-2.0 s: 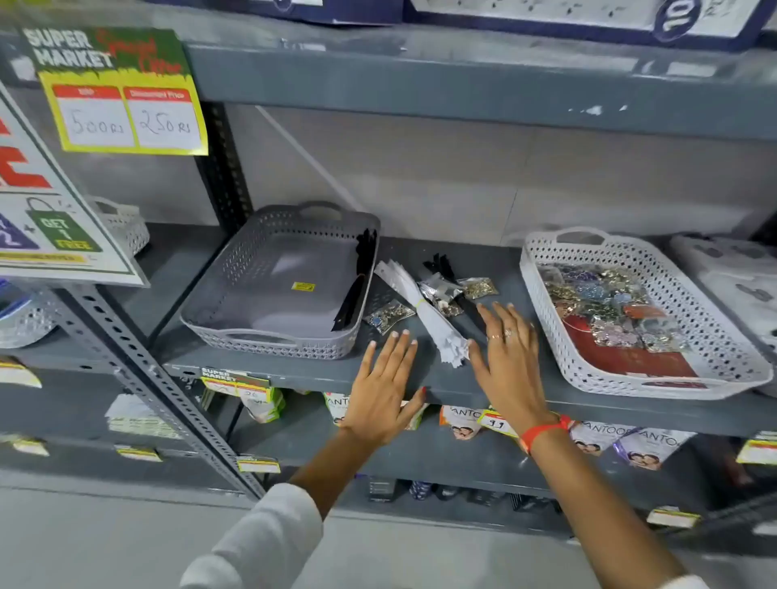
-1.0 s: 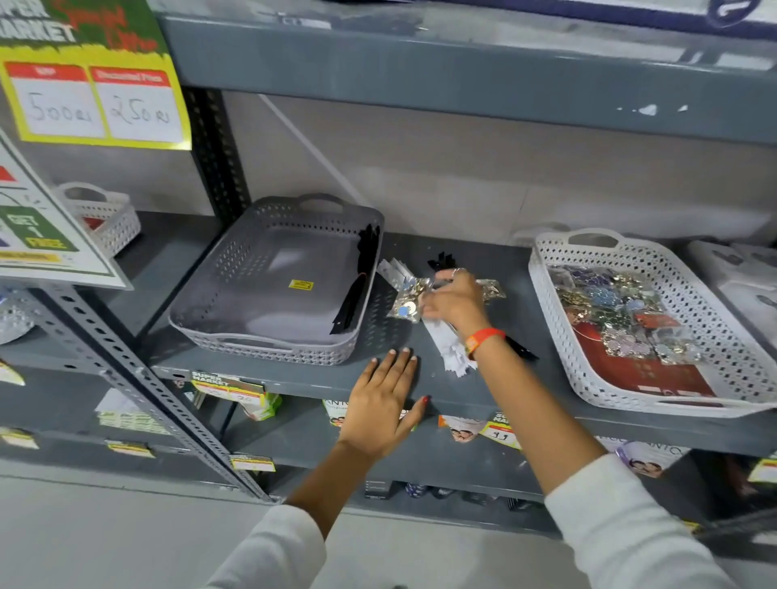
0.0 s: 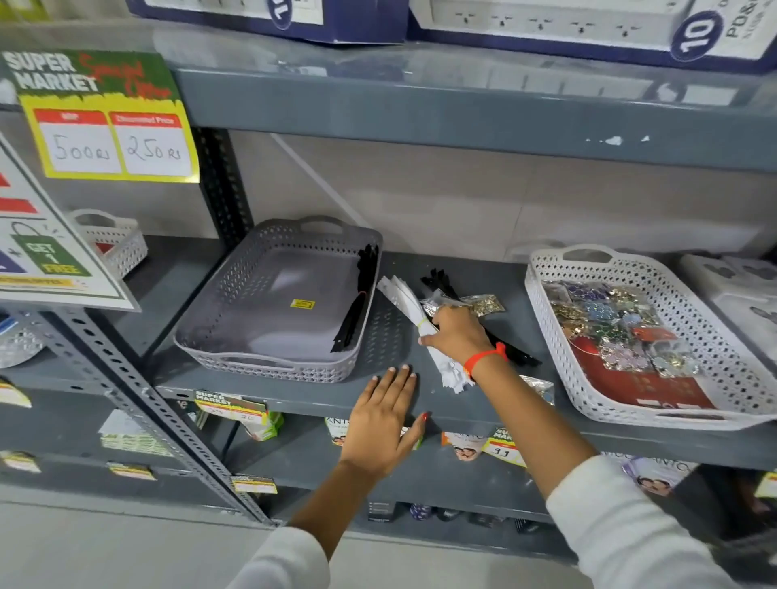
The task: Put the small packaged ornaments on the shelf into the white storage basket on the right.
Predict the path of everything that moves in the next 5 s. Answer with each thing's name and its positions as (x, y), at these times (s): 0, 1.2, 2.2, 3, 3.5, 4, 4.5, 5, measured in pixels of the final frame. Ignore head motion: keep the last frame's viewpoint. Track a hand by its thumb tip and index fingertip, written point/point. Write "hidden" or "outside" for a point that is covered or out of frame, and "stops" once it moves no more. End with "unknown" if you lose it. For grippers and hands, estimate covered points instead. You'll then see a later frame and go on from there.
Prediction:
dark blue ornament packet: (437, 302) (418, 295) (515, 362) (511, 361) stops
rose gold ornament packet: (450, 328) (450, 328) (450, 328) (417, 306) (429, 295) (509, 326) stops
white cable tie bundle: (425, 328) (391, 304) stops
black cable tie bundle: (483, 328) (483, 328) (483, 328) (483, 328) (483, 328) (483, 328) (466, 309) (449, 290)
right hand: (424, 339)/(445, 337) (419, 302)/(431, 303) (520, 349)/(505, 352) (421, 292)/(414, 290) (444, 283)/(438, 287) (531, 303)/(521, 305) (471, 330)/(478, 326) (431, 277)/(435, 268)

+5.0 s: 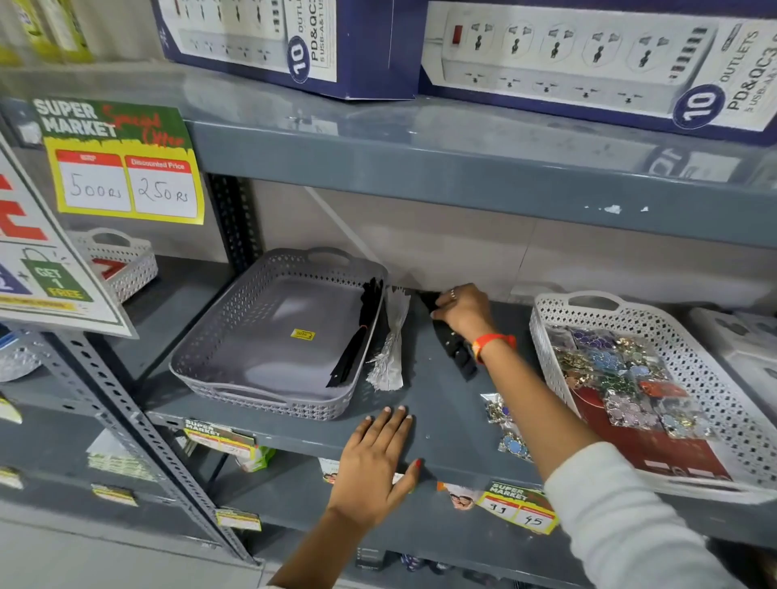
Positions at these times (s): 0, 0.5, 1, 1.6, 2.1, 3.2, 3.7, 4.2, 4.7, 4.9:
light blue ornament packet: (514, 444) (514, 444) (514, 444) (514, 444) (514, 444) (514, 444) (522, 448) (574, 379) (597, 431) hidden
rose gold ornament packet: (512, 374) (513, 375) (513, 375) (513, 375) (513, 375) (491, 376) (505, 379) stops
black cable tie bundle: (448, 333) (411, 348) stops
left hand: (418, 462)/(409, 424) (418, 460)/(409, 422) (419, 460)/(409, 422) (475, 467)/(465, 419) stops
right hand: (432, 316)/(437, 307) (410, 323)/(409, 329) (492, 341)/(484, 339) (497, 331)/(490, 328) (504, 323)/(495, 330) (504, 384)/(485, 339) (550, 441)/(533, 434) (583, 354)/(571, 362) (592, 389)/(579, 385) (560, 353)/(541, 346)

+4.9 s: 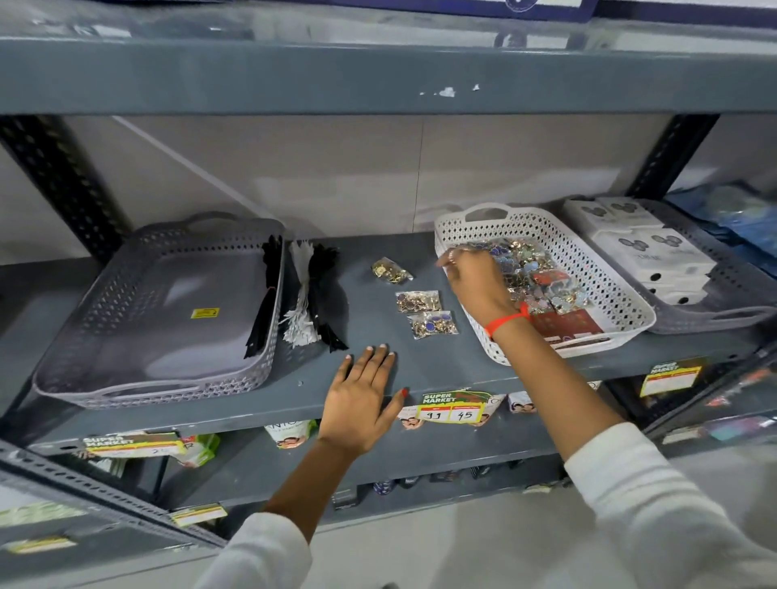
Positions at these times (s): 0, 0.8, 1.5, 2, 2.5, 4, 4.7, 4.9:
dark blue ornament packet: (432, 324) (464, 274) (487, 304) hidden hidden hidden hidden hidden
rose gold ornament packet: (418, 301) (418, 301) (418, 301) (414, 303) (529, 298) hidden hidden hidden
gold ornament packet: (391, 271) (391, 271) (391, 271) (391, 271) (391, 271) (437, 242) (580, 321) (577, 319)
right hand: (460, 265)/(443, 263) (475, 256)/(462, 249) (467, 271)/(458, 269) (419, 296)/(415, 289) (549, 285)/(544, 285) (452, 237)/(447, 231) (603, 313)/(593, 303) (585, 290)/(572, 285)

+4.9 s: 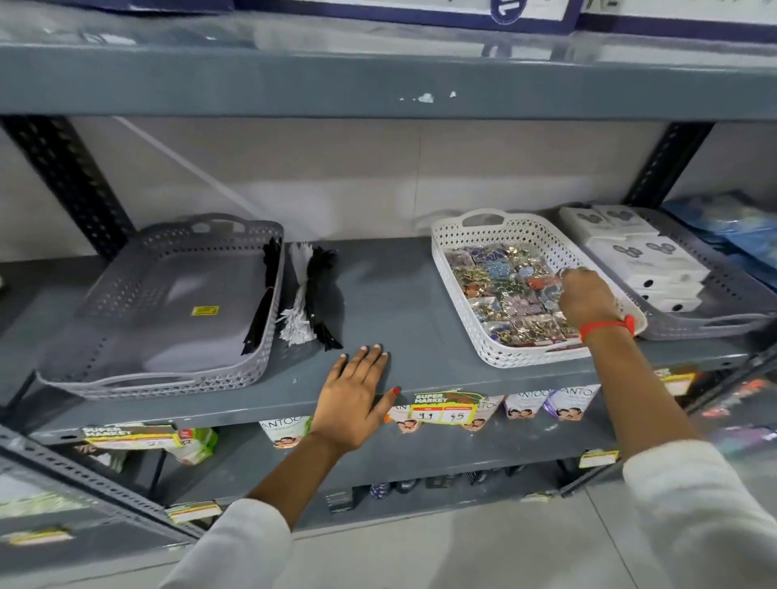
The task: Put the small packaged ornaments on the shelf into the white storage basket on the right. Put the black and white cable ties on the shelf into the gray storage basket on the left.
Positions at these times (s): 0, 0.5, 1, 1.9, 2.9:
white cable tie bundle: (297, 295) (297, 295) (297, 295) (297, 295) (302, 266)
black cable tie bundle: (317, 298) (318, 297) (328, 294) (262, 294) hidden
left hand: (396, 387)/(386, 349) (318, 294)/(306, 284) (321, 269)/(308, 273) (257, 255)/(250, 273) (310, 258)/(299, 261)
right hand: (577, 295)/(565, 290) (366, 341)/(373, 317) stops

